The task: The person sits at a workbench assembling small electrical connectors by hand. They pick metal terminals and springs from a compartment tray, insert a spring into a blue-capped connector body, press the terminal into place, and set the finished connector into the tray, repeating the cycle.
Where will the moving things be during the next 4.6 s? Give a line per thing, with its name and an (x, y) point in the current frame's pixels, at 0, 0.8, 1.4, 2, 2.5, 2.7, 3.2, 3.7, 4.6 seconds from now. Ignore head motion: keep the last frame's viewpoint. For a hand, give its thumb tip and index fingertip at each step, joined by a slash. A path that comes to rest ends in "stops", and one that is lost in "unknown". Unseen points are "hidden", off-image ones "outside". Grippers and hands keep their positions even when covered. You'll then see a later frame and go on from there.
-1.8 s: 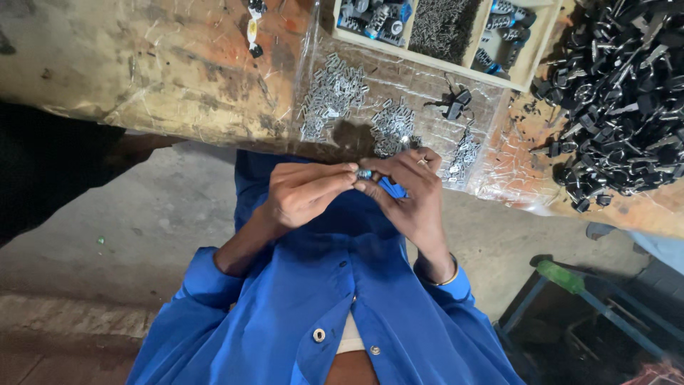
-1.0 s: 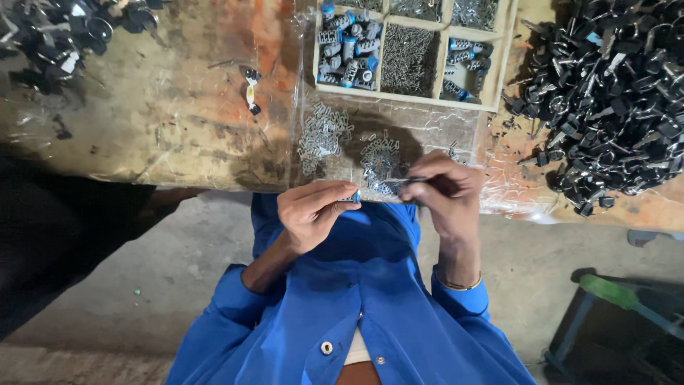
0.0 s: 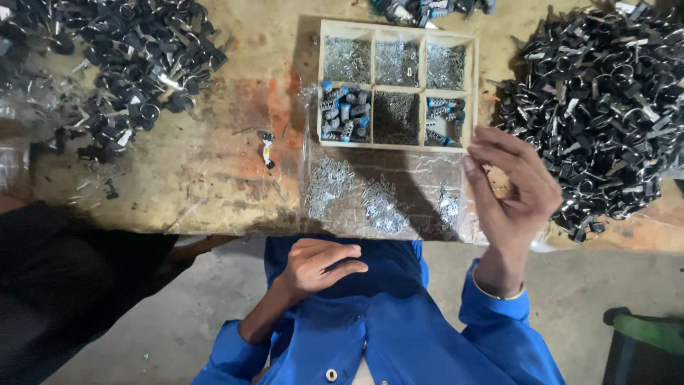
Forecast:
bunch of black-headed keys: hidden (554, 190) (457, 188) (427, 167) stops
left hand: (364, 269)/(355, 250) (390, 174)/(390, 163) (438, 122)/(442, 121) (385, 108)/(383, 90) (374, 109)/(377, 92) (376, 107)/(377, 88) (380, 112)/(377, 96) stops
right hand: (473, 157)/(480, 145) (537, 177)/(552, 185) (442, 186)/(456, 174) (416, 137)/(415, 123) (401, 107)/(401, 95) (403, 97)/(406, 88) (396, 100)/(391, 96) (392, 104)/(386, 99) (403, 100)/(403, 92)

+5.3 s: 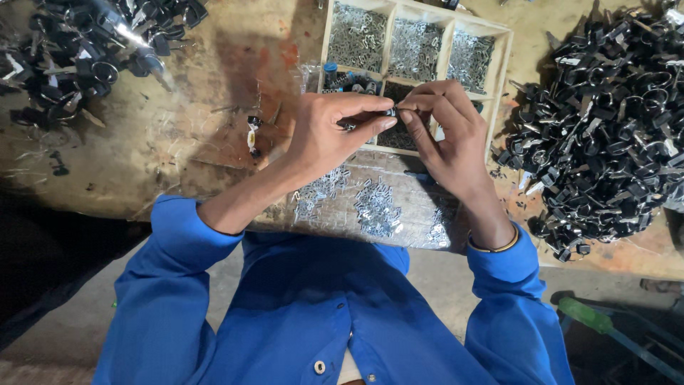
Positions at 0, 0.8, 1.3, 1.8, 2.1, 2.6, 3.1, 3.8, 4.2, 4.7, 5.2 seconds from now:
blue-capped lock cylinder: (392, 111) (395, 113) (393, 115) (394, 117) (396, 115) (394, 116) (393, 119) (396, 117) (394, 120) (395, 120) (401, 125)
left hand: (389, 121)/(389, 101) (390, 123)/(391, 104) (389, 124)/(388, 106) (388, 126)/(389, 108) (390, 125)/(391, 107) (390, 124)/(389, 106) (390, 127)/(389, 109) (387, 124)/(391, 108) (386, 126)/(388, 112) (388, 127)/(390, 112) (390, 133)/(392, 123)
right hand: (403, 112)/(408, 104) (409, 113)/(414, 105) (400, 120)/(406, 110) (406, 118)/(406, 109) (411, 112)/(414, 106) (405, 118)/(409, 108) (400, 122)/(403, 110) (407, 114)/(408, 107) (407, 120)/(404, 111) (408, 124)/(407, 112) (403, 132)/(405, 116)

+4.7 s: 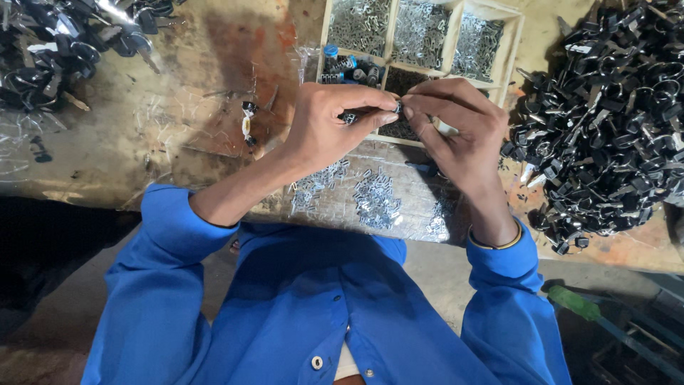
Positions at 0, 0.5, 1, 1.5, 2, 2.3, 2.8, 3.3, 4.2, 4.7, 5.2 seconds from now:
blue-capped lock cylinder: (398, 107) (403, 113) (403, 110) (405, 106) (404, 104) (402, 104) (401, 106) (404, 104) (403, 110) (403, 107) (396, 122)
left hand: (390, 115)/(393, 99) (392, 121)/(394, 110) (392, 120)/(394, 107) (389, 115)/(392, 101) (386, 113)/(391, 99) (387, 113)/(391, 99) (387, 113)/(392, 101) (389, 111)/(392, 98) (388, 115)/(393, 103) (388, 114)/(391, 102) (380, 132)/(377, 117)
right hand: (411, 111)/(410, 99) (406, 120)/(408, 103) (415, 110)/(415, 98) (417, 100)/(416, 85) (425, 86)/(435, 89) (418, 100)/(423, 91) (418, 101)/(416, 96) (447, 140)/(449, 127) (415, 111)/(413, 102) (451, 108)/(450, 77) (441, 195)/(447, 183)

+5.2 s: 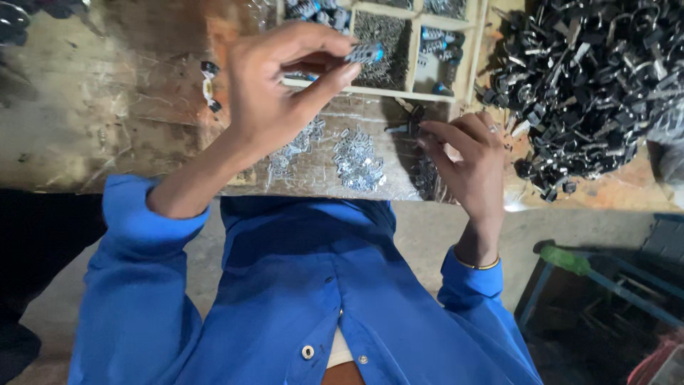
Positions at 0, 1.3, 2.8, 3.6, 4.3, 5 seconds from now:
blue-capped lock cylinder: (366, 53) (333, 194) (317, 191) (269, 190) (313, 189) (308, 188)
left hand: (349, 68)/(344, 49) (326, 206)/(321, 194) (316, 203)/(310, 190) (268, 202)/(258, 193) (309, 201)/(303, 188) (301, 201)/(299, 192)
right hand: (423, 143)/(428, 129) (370, 205)/(373, 201) (336, 197)/(329, 184) (302, 204)/(295, 188) (326, 197)/(324, 187) (314, 202)/(315, 194)

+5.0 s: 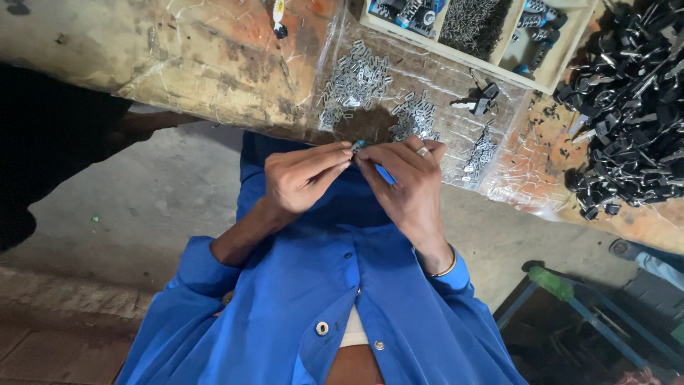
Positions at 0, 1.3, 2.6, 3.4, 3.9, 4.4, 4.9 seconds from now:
blue-capped lock cylinder: (356, 148) (360, 151) (376, 165) (380, 161) (348, 148) (349, 148) (362, 153)
left hand: (345, 160)/(346, 150) (352, 165)/(350, 149) (366, 176)/(365, 160) (364, 174)/(369, 159) (340, 161)/(334, 147) (339, 161)/(336, 145) (351, 165)/(352, 151)
right hand: (360, 164)/(365, 155) (376, 162)/(378, 152) (435, 188)/(445, 186) (381, 173)/(396, 168) (380, 136)/(401, 104) (373, 169)/(378, 156) (367, 168)/(377, 156)

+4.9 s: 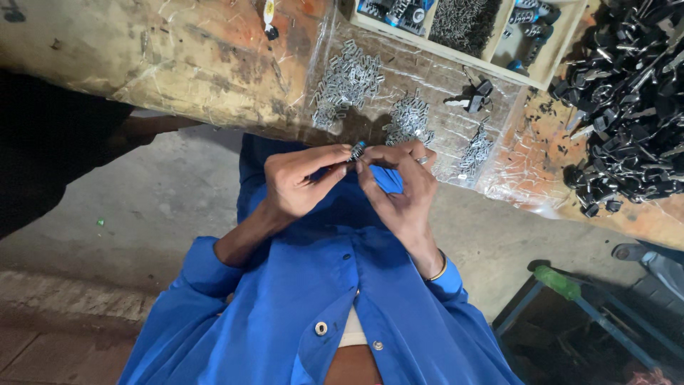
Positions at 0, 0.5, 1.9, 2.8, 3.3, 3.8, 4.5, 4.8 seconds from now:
blue-capped lock cylinder: (356, 152) (380, 175) (390, 249) hidden hidden hidden hidden hidden
bunch of black-headed keys: (473, 96) (473, 96) (416, 222) hidden hidden hidden hidden hidden
bunch of black-headed keys: hidden hidden hidden (598, 146) (594, 158) (493, 102) (494, 108) (494, 108)
left hand: (345, 164)/(345, 149) (363, 184)/(373, 171) (362, 208)/(357, 191) (393, 141)/(394, 124) (479, 45)/(481, 35) (502, 33)/(507, 33) (485, 43)/(496, 51) outside
right hand: (360, 166)/(370, 154) (367, 193)/(380, 172) (412, 236)/(407, 231) (584, 148)/(605, 138) (621, 133)/(629, 128) (476, 123)/(478, 104) (513, 98)/(532, 83) (534, 61)/(548, 45)

